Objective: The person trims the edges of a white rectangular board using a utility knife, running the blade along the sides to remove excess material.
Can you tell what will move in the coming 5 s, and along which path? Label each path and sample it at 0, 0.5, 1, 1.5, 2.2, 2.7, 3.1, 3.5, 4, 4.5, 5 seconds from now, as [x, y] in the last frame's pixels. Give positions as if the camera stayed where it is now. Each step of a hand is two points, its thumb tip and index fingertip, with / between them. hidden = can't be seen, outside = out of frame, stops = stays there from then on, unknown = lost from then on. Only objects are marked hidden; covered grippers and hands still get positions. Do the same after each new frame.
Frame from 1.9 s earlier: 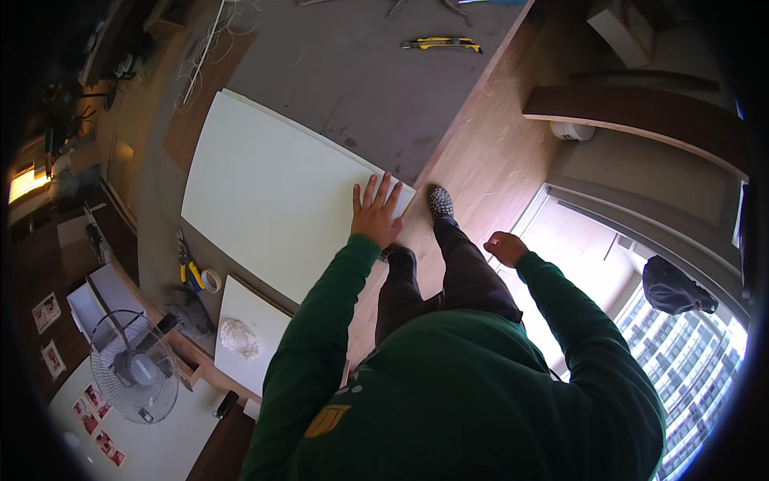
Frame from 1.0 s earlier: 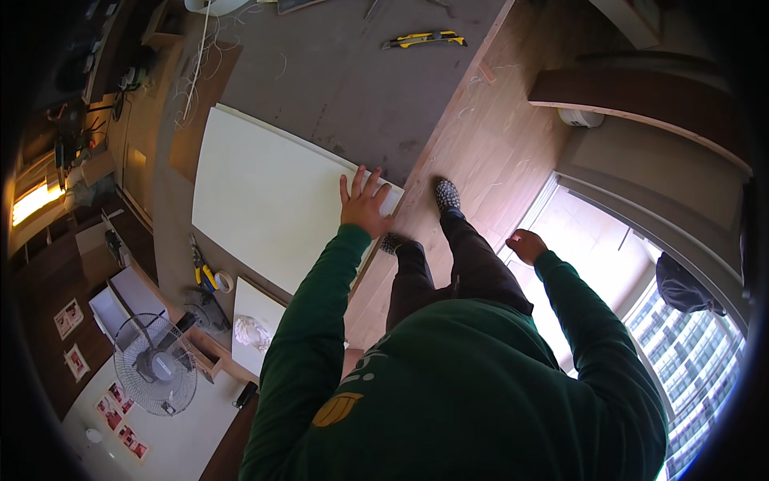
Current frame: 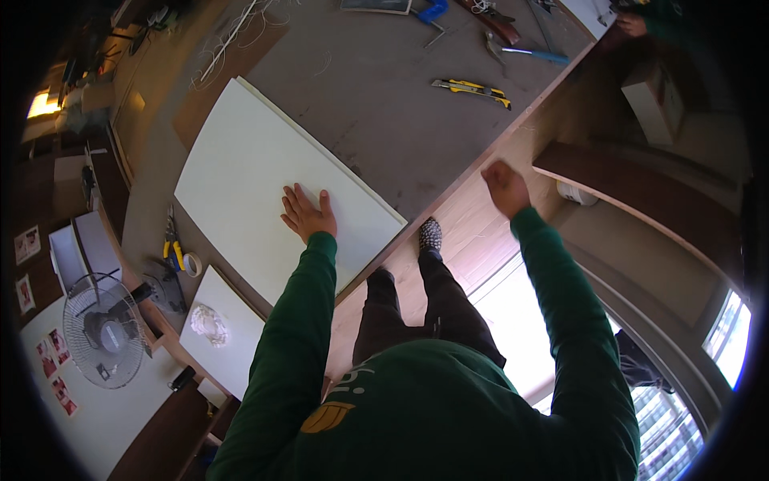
yellow and black utility knife: [472, 90] [476, 86] [401, 194] [379, 191] [400, 205] [410, 210] [399, 202] [372, 187] [372, 186] [414, 226] [427, 238]
right hand: [481, 171]/[488, 171] [493, 96]/[490, 83] [392, 201]/[401, 195] [378, 191]/[392, 205] [387, 183]/[388, 205] [414, 203]/[399, 202] [400, 204]/[409, 214] [372, 190]/[386, 201] [374, 189]/[385, 201] [415, 232]/[427, 236] [428, 243]/[440, 248]

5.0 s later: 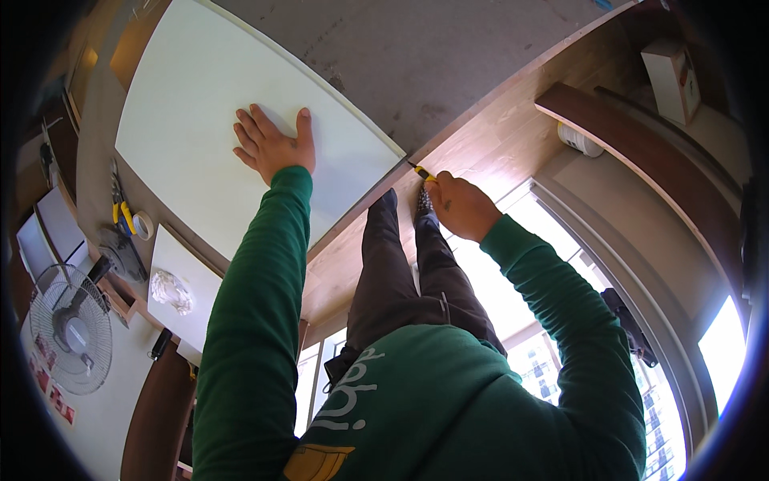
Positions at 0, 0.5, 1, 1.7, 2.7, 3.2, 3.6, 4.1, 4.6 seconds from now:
yellow and black utility knife: [427, 177] [396, 143] [380, 134] [419, 171] [405, 162] [398, 155] [398, 153] [412, 168] [422, 177]
right hand: [430, 183]/[443, 190] [394, 148]/[408, 160] [382, 138]/[396, 155] [420, 180]/[434, 187] [409, 168]/[415, 173] [402, 162]/[415, 174] [400, 158]/[412, 171] [414, 176]/[427, 184] [423, 185]/[436, 190]

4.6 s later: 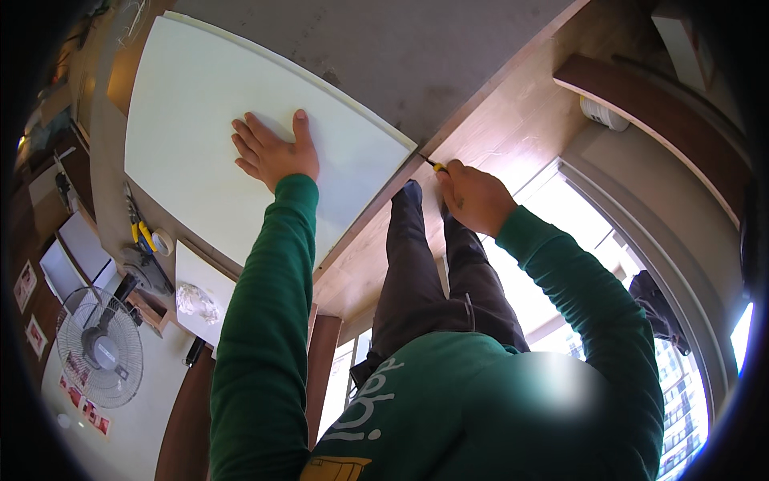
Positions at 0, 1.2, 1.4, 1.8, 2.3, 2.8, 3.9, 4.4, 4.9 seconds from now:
yellow and black utility knife: [439, 167] [406, 141] [414, 147] [428, 157] [409, 144] [424, 156] [451, 171] [536, 240] [558, 272]
right hand: [441, 176]/[455, 181] [408, 148]/[426, 159] [417, 155]/[432, 159] [429, 163]/[445, 167] [413, 151]/[429, 161] [425, 165]/[439, 168] [453, 182]/[465, 185] [525, 246]/[524, 245] [548, 280]/[550, 277]

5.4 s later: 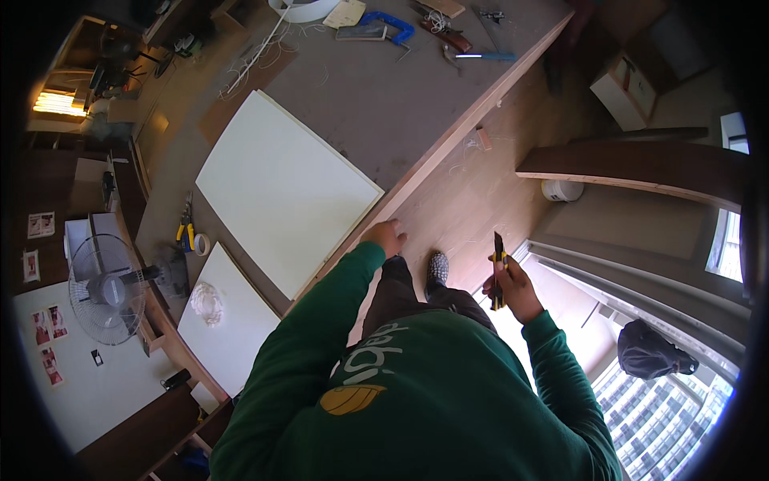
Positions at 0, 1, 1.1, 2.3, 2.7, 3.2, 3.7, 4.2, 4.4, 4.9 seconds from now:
yellow and black utility knife: [499, 271] [505, 210] [506, 210] [490, 196] [491, 207] [476, 222] [481, 231] [484, 251] [486, 252] [460, 227]
left hand: [403, 233]/[398, 222] [492, 255]/[488, 238] [491, 255]/[487, 239] [475, 215]/[475, 241] [483, 248]/[477, 232] [477, 240]/[461, 250] [469, 256]/[457, 259] [443, 263]/[446, 257] [452, 266]/[449, 260] [443, 228]/[465, 260]
right hand: [496, 262]/[490, 266] [519, 217]/[491, 212] [519, 217]/[491, 212] [497, 219]/[487, 185] [506, 211]/[481, 196] [489, 225]/[465, 220] [488, 256]/[470, 222] [499, 281]/[474, 221] [498, 275]/[476, 219] [476, 259]/[466, 213]

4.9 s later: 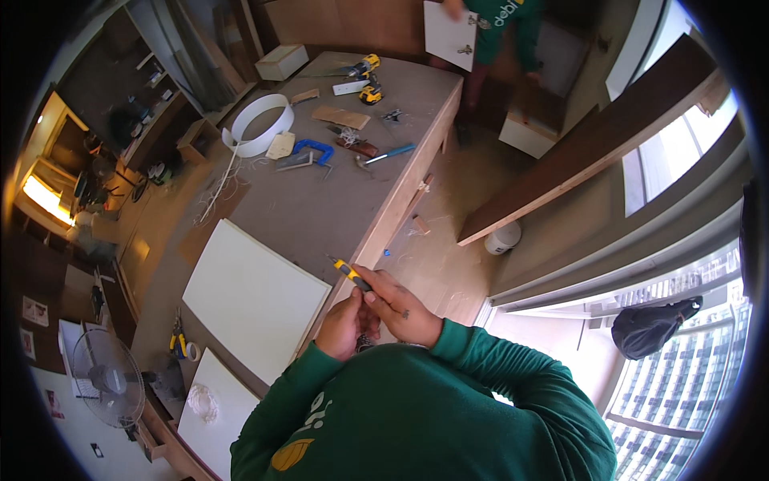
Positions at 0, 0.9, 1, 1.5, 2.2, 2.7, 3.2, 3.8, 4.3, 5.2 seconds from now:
yellow and black utility knife: [357, 280] [374, 282] [375, 283] [360, 286] [333, 284] [288, 256] [273, 251] [282, 256] [325, 280] [250, 236]
left hand: [350, 286]/[375, 305] [387, 306]/[379, 308] [387, 308]/[377, 309] [364, 297]/[379, 315] [303, 285]/[296, 281] [274, 266]/[256, 263] unknown
right hand: [369, 296]/[354, 268] [387, 296]/[375, 278] [388, 297]/[377, 280] [371, 294]/[362, 281] [335, 287]/[337, 293] [287, 258]/[298, 265] [273, 252]/[284, 260] [281, 254]/[295, 267] [323, 277]/[338, 285] [249, 234]/[253, 240]

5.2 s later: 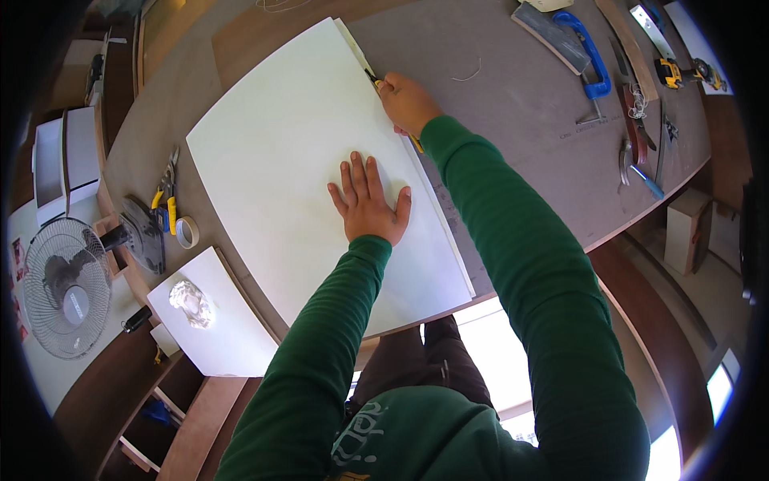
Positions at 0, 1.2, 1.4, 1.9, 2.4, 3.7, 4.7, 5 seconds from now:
yellow and black utility knife: [381, 88] [474, 263] [441, 188] [417, 159] [459, 252] [476, 297] stops
right hand: [383, 86]/[382, 97] [478, 266]/[478, 270] [441, 193]/[444, 203] [420, 165]/[426, 184] [460, 260]/[467, 272] [477, 302]/[479, 308] [472, 304]/[475, 311] [474, 308]/[476, 311]

